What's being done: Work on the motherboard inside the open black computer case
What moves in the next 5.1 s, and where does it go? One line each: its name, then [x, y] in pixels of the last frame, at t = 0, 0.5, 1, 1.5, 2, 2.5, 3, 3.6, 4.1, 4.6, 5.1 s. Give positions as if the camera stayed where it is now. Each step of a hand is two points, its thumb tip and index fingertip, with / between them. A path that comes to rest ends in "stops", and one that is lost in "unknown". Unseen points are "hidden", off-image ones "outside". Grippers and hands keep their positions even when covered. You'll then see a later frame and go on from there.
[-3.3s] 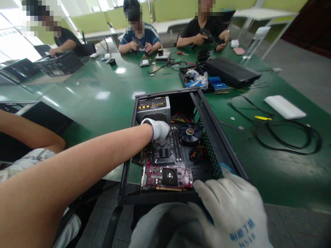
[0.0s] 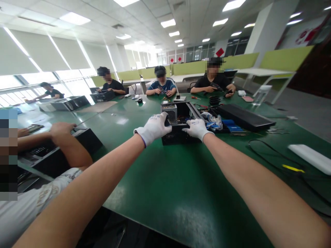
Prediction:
open black computer case: [178, 123] [183, 144] [192, 185] [194, 190] [194, 188] stops
left hand: [172, 127]/[168, 120] [178, 138]/[176, 132] [179, 172]/[179, 164] [177, 182]/[176, 174] [177, 182]/[177, 175] [176, 182]/[177, 176] [176, 183]/[177, 176] [177, 184]/[177, 173] [179, 186]/[177, 174] [177, 187]/[178, 176] [178, 184]/[177, 174]
right hand: [184, 130]/[186, 125] [189, 161]/[195, 158] [217, 243]/[217, 237] outside outside outside outside outside outside outside outside

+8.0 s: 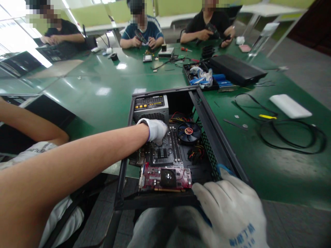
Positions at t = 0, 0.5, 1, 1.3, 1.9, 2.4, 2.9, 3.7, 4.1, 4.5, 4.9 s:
open black computer case: [174, 143] [174, 143] [168, 147] [165, 145] [162, 145] [165, 146] [171, 147] [163, 138] [163, 149] [166, 149] [167, 147]
left hand: [161, 145]/[161, 135] [160, 143]/[162, 135] [159, 144]/[161, 136] [159, 143]/[162, 135] [159, 142]/[160, 136] [161, 142]/[162, 135] [192, 130]/[182, 130] [238, 146]/[215, 156] [186, 131]/[179, 131] [157, 141]/[158, 135] [156, 141]/[158, 135]
right hand: [191, 201]/[193, 189] [194, 200]/[193, 188] [188, 205]/[191, 191] [185, 203]/[191, 194] [186, 193]/[190, 191] [187, 195]/[188, 186] [228, 188]/[216, 175] [222, 149]/[220, 142] [209, 185]/[201, 171] [180, 220]/[184, 193] [179, 214]/[185, 196]

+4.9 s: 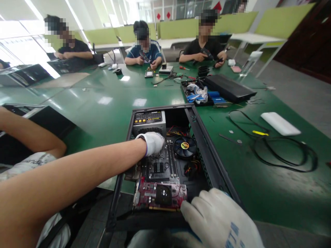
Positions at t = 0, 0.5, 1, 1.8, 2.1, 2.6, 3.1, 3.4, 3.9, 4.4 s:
open black computer case: [168, 160] [168, 139] [161, 95] [166, 122] [169, 147] [171, 151] stops
left hand: [157, 153]/[158, 147] [161, 133]/[159, 126] [153, 105]/[152, 99] [157, 119]/[157, 112] [159, 142]/[159, 134] [157, 146]/[161, 140] stops
right hand: [181, 229]/[186, 210] [173, 176]/[184, 173] [166, 105]/[170, 99] [171, 146]/[175, 140] [179, 193]/[179, 184] [183, 202]/[179, 190] stops

